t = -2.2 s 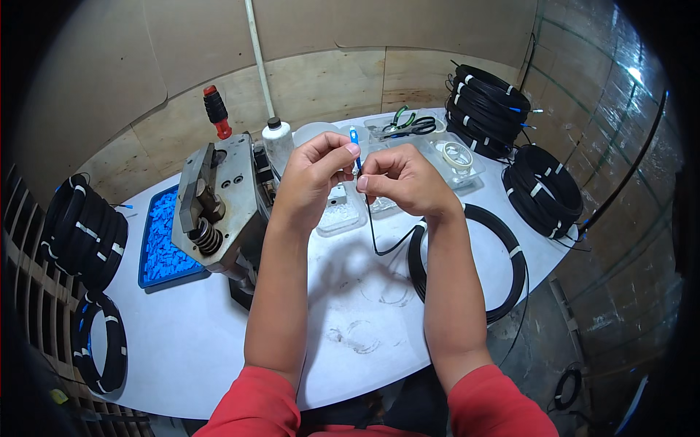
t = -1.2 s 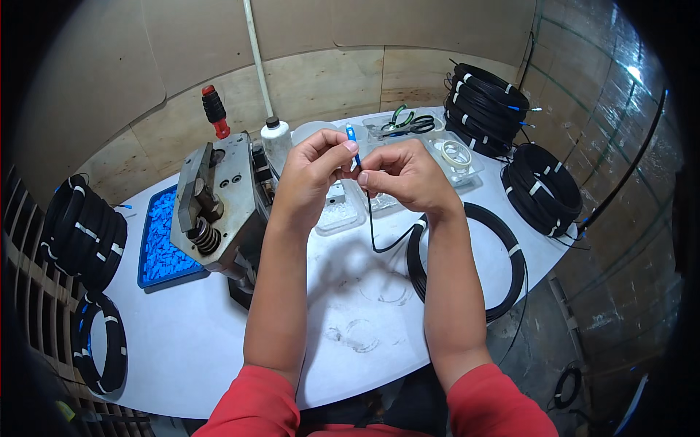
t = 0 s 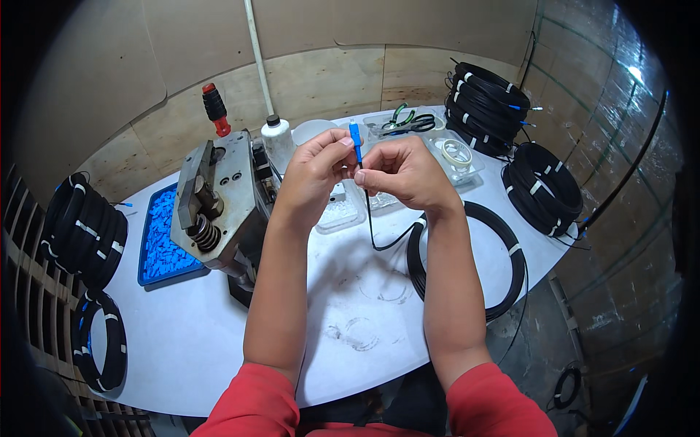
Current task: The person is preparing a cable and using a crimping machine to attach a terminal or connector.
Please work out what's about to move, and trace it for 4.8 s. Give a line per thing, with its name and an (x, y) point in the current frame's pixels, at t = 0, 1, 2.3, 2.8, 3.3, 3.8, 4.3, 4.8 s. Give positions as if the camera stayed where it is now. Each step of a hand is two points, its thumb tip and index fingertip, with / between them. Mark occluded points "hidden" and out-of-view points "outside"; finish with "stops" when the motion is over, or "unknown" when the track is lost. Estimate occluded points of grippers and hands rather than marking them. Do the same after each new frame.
coiled black cable with blue connectors: (467, 262) (467, 265) (473, 272) (495, 268) (480, 244) (478, 242) (483, 251) (470, 243)
left hand: (346, 137)/(355, 143) (446, 262)/(437, 256) (438, 279)/(457, 259) (485, 230)/(494, 213) (477, 181)/(470, 171) (464, 186)/(447, 173) (464, 186)/(463, 168) (471, 194)/(443, 176)
right hand: (356, 180)/(361, 181) (504, 265)/(500, 263) (480, 299)/(485, 291) (517, 252)/(519, 225) (527, 197)/(518, 179) (516, 202)/(524, 186) (508, 209)/(522, 192) (510, 206)/(521, 186)

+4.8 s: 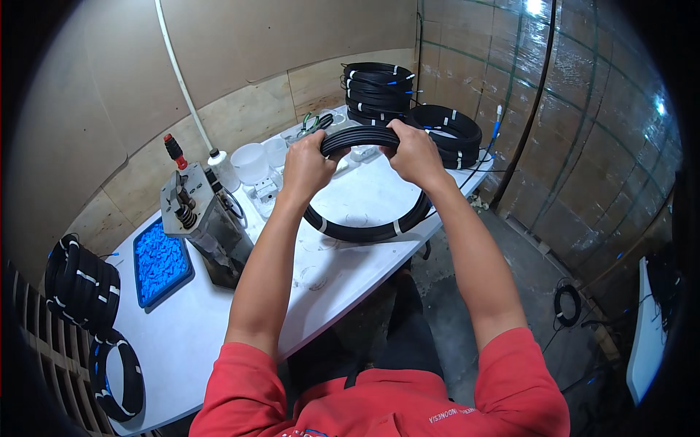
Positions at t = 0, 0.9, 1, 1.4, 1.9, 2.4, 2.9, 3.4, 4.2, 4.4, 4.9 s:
coiled black cable with blue connectors: (365, 185) (359, 185) (358, 185) (367, 187) (350, 189) (368, 192) (379, 192) (374, 192) (353, 208) (369, 219) (377, 229)
left hand: (350, 152)/(328, 147) (345, 149)/(322, 149) (340, 150)/(319, 150) (336, 161)/(323, 158) (320, 156)/(312, 151) (324, 165)/(316, 173) (341, 161)/(329, 160) (363, 155)/(343, 105) (317, 186)/(311, 193) (329, 211)/(321, 218) (334, 222)/(324, 217)
right hand: (385, 149)/(389, 133) (400, 160)/(395, 139) (398, 161)/(397, 146) (391, 151)/(388, 140) (391, 170)/(404, 145) (405, 166)/(412, 153) (389, 151)/(386, 135) (383, 154)/(373, 139) (399, 183)/(413, 170) (399, 189)/(407, 179) (403, 197)/(406, 189)

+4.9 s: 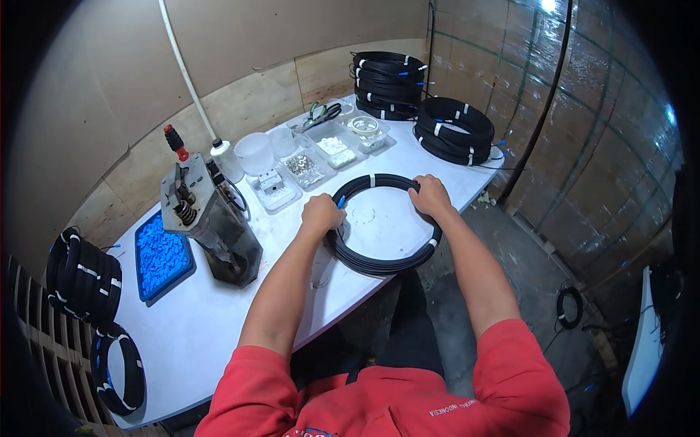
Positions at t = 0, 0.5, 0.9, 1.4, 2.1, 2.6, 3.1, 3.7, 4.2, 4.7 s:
left hand: (340, 216)/(329, 210) (343, 212)/(327, 209) (341, 211)/(323, 209) (337, 209)/(320, 207) (341, 209)/(325, 210) (343, 210)/(330, 211) (342, 208)/(325, 208) (345, 208)/(325, 208) (329, 208)/(325, 228) (311, 230)/(316, 236)
right hand: (411, 192)/(415, 183) (426, 212)/(433, 198) (424, 231)/(434, 209) (424, 234)/(435, 209) (405, 193)/(415, 177) (346, 198)/(335, 187) (388, 189)/(373, 171) (433, 212)/(437, 193) (393, 175)/(392, 168) (319, 200)/(320, 199)

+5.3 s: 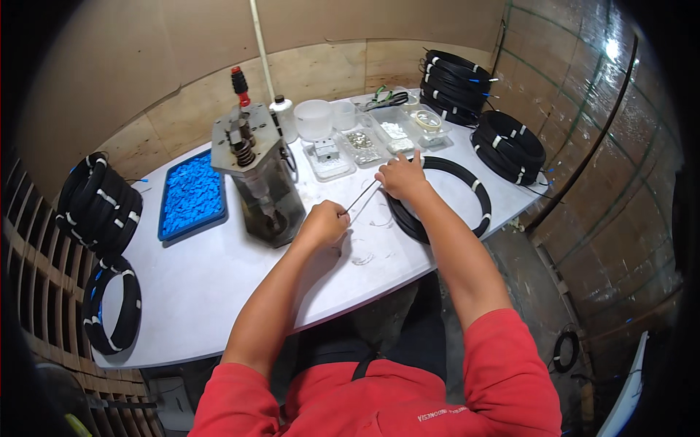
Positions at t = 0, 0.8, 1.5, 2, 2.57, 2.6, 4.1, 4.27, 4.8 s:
coiled black cable with blue connectors: (437, 200) (429, 203) (421, 205) stops
left hand: (348, 218)/(346, 219) (302, 229)/(296, 229) (269, 229)/(270, 226) stops
right hand: (379, 182)/(383, 178) (324, 222)/(319, 217) (308, 221)/(296, 214) (304, 220)/(294, 213) (311, 223)/(292, 213) (310, 224)/(292, 214) (300, 219)/(294, 211) (303, 217)/(298, 209) (308, 213)/(305, 204)

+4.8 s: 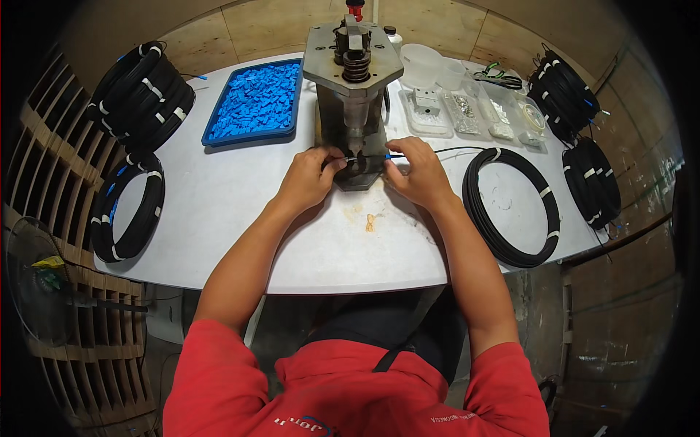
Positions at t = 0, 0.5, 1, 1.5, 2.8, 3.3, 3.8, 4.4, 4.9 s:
right hand: (390, 163)/(391, 152) (397, 164)/(394, 151) (392, 164)/(392, 153) (391, 170)/(381, 156) stops

